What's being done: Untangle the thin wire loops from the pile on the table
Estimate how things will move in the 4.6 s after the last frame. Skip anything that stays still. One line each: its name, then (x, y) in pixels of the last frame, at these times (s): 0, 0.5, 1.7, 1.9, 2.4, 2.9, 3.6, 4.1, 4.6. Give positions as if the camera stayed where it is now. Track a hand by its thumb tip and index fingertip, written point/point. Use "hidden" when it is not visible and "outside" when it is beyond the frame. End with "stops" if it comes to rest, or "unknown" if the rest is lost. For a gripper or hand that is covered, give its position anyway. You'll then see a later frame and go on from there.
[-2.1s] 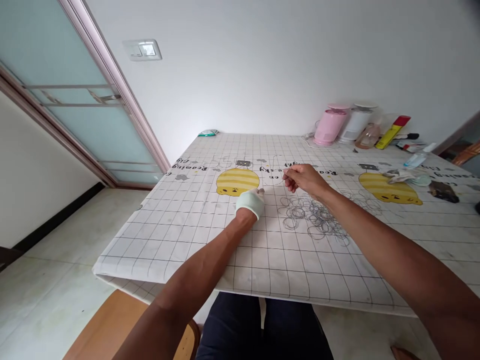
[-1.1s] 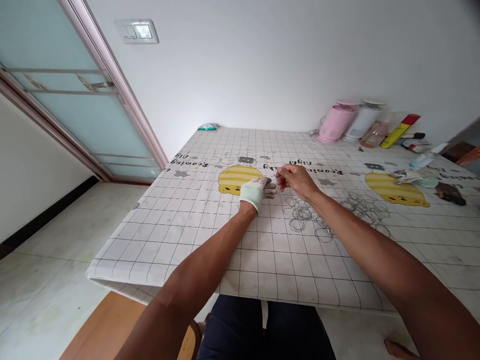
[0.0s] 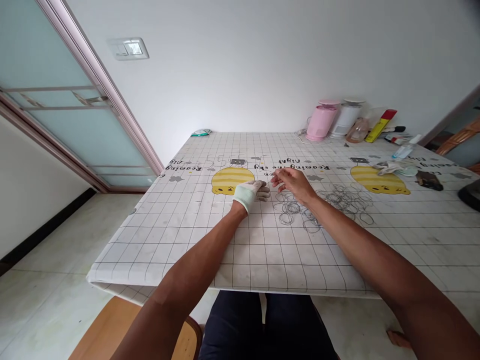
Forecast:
thin wire loop: (269, 181) (267, 180) (266, 177) (266, 171) (253, 164) hidden hidden hidden hidden
thin wire loop: hidden hidden hidden hidden hidden hidden hidden (282, 196) (290, 189)
left hand: (264, 181)/(266, 184) (266, 182)/(270, 189) (260, 179)/(260, 188) (259, 180)/(260, 191) (263, 187)/(266, 193) (263, 190)/(267, 194) (258, 187)/(263, 195) stops
right hand: (275, 169)/(274, 176) (269, 171)/(268, 175) (270, 174)/(272, 177) (269, 167)/(270, 171) (254, 162)/(257, 161) unknown

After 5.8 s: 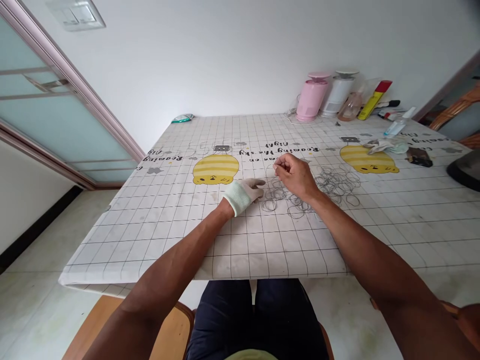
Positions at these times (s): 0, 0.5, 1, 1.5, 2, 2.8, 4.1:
thin wire loop: (271, 173) (264, 178) (254, 182) (256, 180) (261, 180) (261, 177) (258, 176)
left hand: (262, 191)/(266, 183) (261, 178)/(263, 180) (251, 169)/(254, 172) (256, 172)/(255, 177) (256, 181)/(258, 180) (272, 187)/(269, 188) (253, 176)/(258, 174)
right hand: (274, 166)/(275, 168) (266, 176)/(267, 178) (254, 185)/(254, 189) (260, 181)/(261, 189) (266, 175)/(266, 180) (268, 168)/(258, 167) (262, 172)/(259, 178)

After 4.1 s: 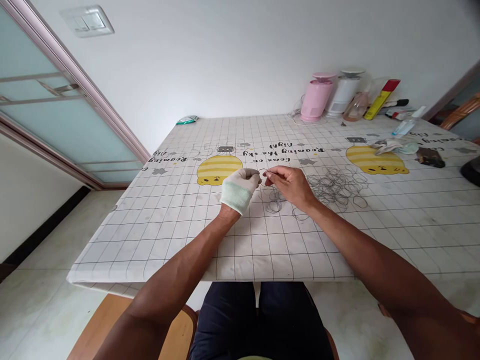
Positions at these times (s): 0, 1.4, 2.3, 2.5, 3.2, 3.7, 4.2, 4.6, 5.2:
left hand: (257, 176)/(262, 175) (262, 186)/(267, 174) (263, 181)/(267, 171) (262, 181)/(268, 175) (261, 176)/(266, 172) (268, 178)/(273, 185) (272, 180)/(275, 187) (275, 182)/(279, 185) (265, 181)/(270, 184)
right hand: (266, 173)/(263, 178) (273, 172)/(271, 180) (277, 171)/(269, 172) (276, 173)/(267, 175) (281, 164)/(273, 165) (266, 177)/(264, 175) (269, 177)/(269, 178) (273, 169)/(273, 168) (269, 170)/(268, 170)

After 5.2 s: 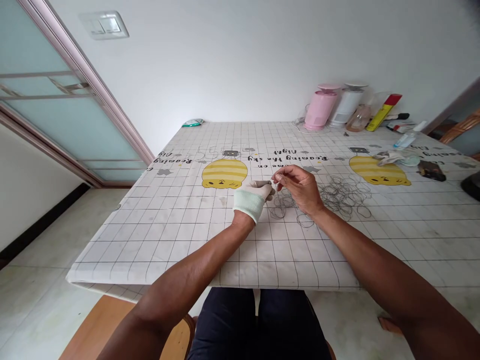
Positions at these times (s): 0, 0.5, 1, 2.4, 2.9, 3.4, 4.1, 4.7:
left hand: (272, 187)/(276, 190) (280, 191)/(275, 192) (280, 187)/(277, 188) (285, 189)/(280, 197) (272, 184)/(272, 186) (271, 189)/(271, 186) (269, 182)/(267, 180) (277, 194)/(274, 191)
right hand: (277, 176)/(275, 177) (280, 179)/(279, 179) (283, 175)/(280, 177) (278, 187)/(277, 182) (283, 185)/(278, 187) (283, 189)/(278, 192) (275, 191)/(276, 199) (281, 185)/(272, 180)

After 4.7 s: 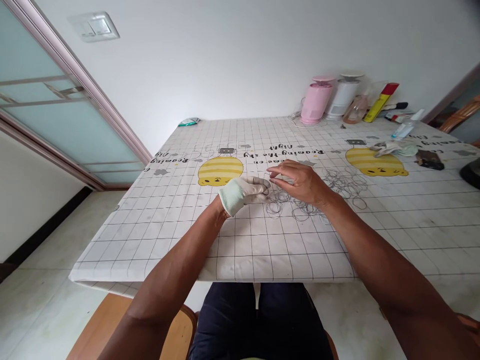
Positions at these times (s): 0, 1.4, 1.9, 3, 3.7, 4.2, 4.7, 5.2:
left hand: (269, 188)/(267, 186) (260, 180)/(259, 179) (259, 182)/(263, 180) (256, 183)/(254, 187) (254, 188)/(254, 192) (264, 188)/(261, 192) stops
right hand: (274, 180)/(264, 175) (265, 189)/(265, 191) (262, 191)/(264, 199) (268, 179)/(263, 182) (271, 175)/(266, 177) (272, 175)/(263, 173) (271, 175)/(266, 166) (270, 180)/(262, 176)

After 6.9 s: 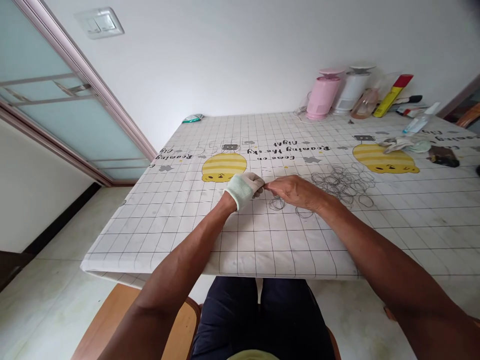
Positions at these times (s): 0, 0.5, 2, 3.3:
thin wire loop: (265, 185) (269, 175) (267, 180) (260, 189)
left hand: (262, 183)/(264, 189) (269, 173)/(268, 186) (264, 182)/(261, 194) (263, 178)/(264, 186)

